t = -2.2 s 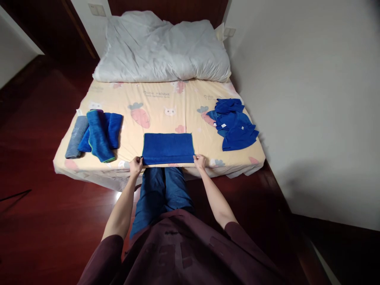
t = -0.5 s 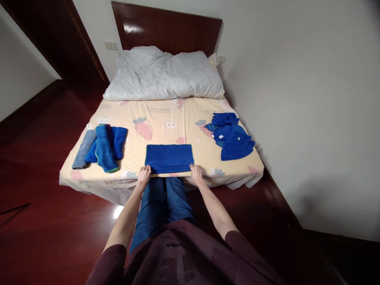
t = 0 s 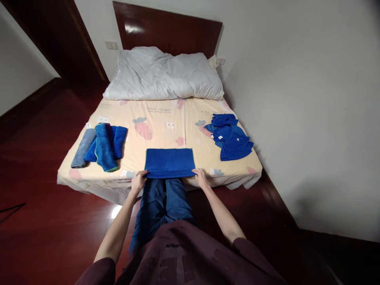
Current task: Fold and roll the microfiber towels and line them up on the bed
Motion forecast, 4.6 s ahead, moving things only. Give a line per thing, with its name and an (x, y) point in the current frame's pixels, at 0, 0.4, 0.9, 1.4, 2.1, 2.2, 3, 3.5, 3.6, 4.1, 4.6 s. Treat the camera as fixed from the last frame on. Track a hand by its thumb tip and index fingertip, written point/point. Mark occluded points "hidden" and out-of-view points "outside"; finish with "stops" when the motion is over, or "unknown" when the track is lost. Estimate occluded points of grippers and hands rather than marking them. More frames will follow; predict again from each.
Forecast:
left hand: (145, 178)/(150, 172) (144, 174)/(147, 171) (145, 173)/(146, 172) (144, 169)/(144, 173) (144, 169)/(144, 174) (144, 170)/(144, 172) (148, 173)/(154, 164) (147, 176)/(152, 168) (146, 175)/(151, 168) (145, 171)/(146, 169) (145, 166)/(145, 171)
right hand: (197, 176)/(190, 172) (199, 175)/(193, 170) (198, 173)/(194, 170) (196, 167)/(198, 172) (196, 167)/(198, 172) (197, 168)/(197, 171) (193, 171)/(187, 164) (197, 174)/(190, 169) (197, 174)/(191, 168) (196, 170)/(195, 170) (196, 165)/(199, 171)

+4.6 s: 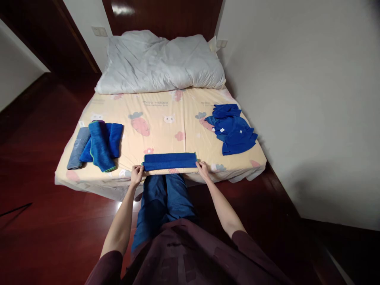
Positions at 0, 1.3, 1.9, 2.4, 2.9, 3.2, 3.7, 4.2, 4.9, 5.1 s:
blue towel with green trim: (170, 162) (170, 161) (170, 163) (170, 162) (171, 161) (170, 161) (168, 162) (169, 161) (134, 144) (111, 142)
left hand: (143, 165)/(143, 170) (146, 170)/(152, 162) (145, 168)/(145, 165) (143, 161)/(142, 161) (155, 159)/(155, 151) (161, 166)/(161, 157) (152, 169)/(152, 169) unknown
right hand: (197, 161)/(200, 168) (196, 167)/(190, 161) (195, 165)/(195, 166) (195, 159)/(194, 163) (187, 159)/(187, 153) (177, 167)/(175, 158) (189, 166)/(185, 158) (189, 168)/(184, 159) (150, 162)/(150, 156) (129, 163)/(132, 157)

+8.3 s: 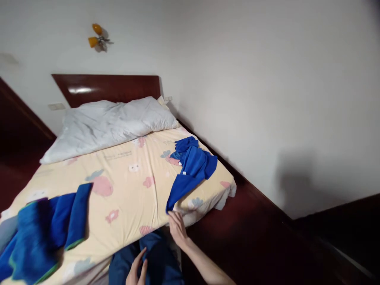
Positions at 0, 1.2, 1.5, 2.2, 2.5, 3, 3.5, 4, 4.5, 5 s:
blue towel with white tag: (186, 180) (145, 253) (147, 248) outside outside outside outside (124, 266) (143, 282) (158, 223)
left hand: (148, 260)/(149, 248) outside outside outside outside outside outside outside outside (47, 241)/(58, 239)
right hand: (171, 221)/(162, 212) outside outside outside outside (204, 283)/outside (210, 265)/(214, 264) (205, 200)/(206, 198) (229, 231)/(229, 227) (205, 171)/(207, 171)

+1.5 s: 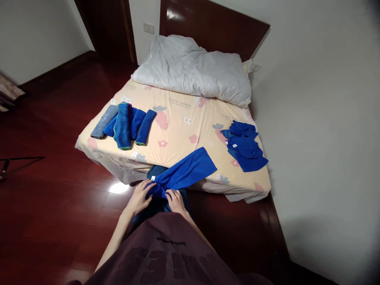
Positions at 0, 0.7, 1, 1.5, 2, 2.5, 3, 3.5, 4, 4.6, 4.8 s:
blue towel with white tag: (180, 174) (175, 189) (166, 192) (162, 193) (164, 190) (172, 172) (179, 187) (197, 166) (201, 135) (190, 150) (188, 154)
left hand: (152, 195)/(157, 185) (129, 200)/(128, 203) (102, 201)/(106, 198) (102, 199)/(103, 196) (101, 191)/(103, 189) (107, 156)/(114, 150) (97, 190)/(111, 182) (147, 125)/(149, 129) (149, 128)/(155, 125) (147, 153)/(148, 152) (143, 161)/(149, 158)
right hand: (166, 195)/(164, 194) (178, 207)/(177, 210) (198, 214)/(192, 210) (206, 218)/(205, 220) (220, 215)/(221, 216) (253, 179)/(251, 178) (258, 211)/(256, 210) (268, 159)/(265, 160) (251, 157)/(249, 154) (232, 174)/(229, 173) (232, 179)/(228, 177)

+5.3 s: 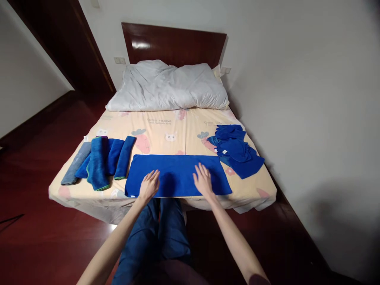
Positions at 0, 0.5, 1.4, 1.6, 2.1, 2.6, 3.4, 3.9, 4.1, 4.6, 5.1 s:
left hand: (157, 180)/(160, 172) (167, 181)/(167, 171) (143, 177)/(140, 168) (143, 178)/(140, 169) (142, 179)/(139, 169) (142, 179)/(139, 168) (141, 181)/(140, 170) (140, 182)/(139, 171) (141, 182)/(139, 171) (141, 180)/(140, 170) (144, 159)/(141, 153)
right hand: (195, 174)/(195, 166) (173, 180)/(174, 171) unknown

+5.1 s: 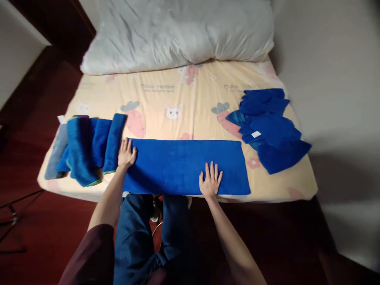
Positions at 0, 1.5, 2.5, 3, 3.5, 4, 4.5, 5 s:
blue towel with white tag: (184, 167) (184, 167) (184, 167) (184, 167) (180, 164) (180, 164) (182, 166) (196, 169)
left hand: (136, 148)/(131, 139) (143, 214)/(139, 201) (144, 214)/(139, 201) (162, 178)/(165, 176) (184, 144)/(186, 140) (184, 138)/(184, 137) (179, 135)/(181, 133) (141, 106)/(140, 106)
right hand: (203, 173)/(207, 163) (179, 243)/(179, 230) (181, 204)/(182, 196) (183, 194)/(181, 194) (183, 194)/(181, 192) (184, 197)/(182, 193) (192, 204)/(188, 205) (314, 225)/(287, 193)

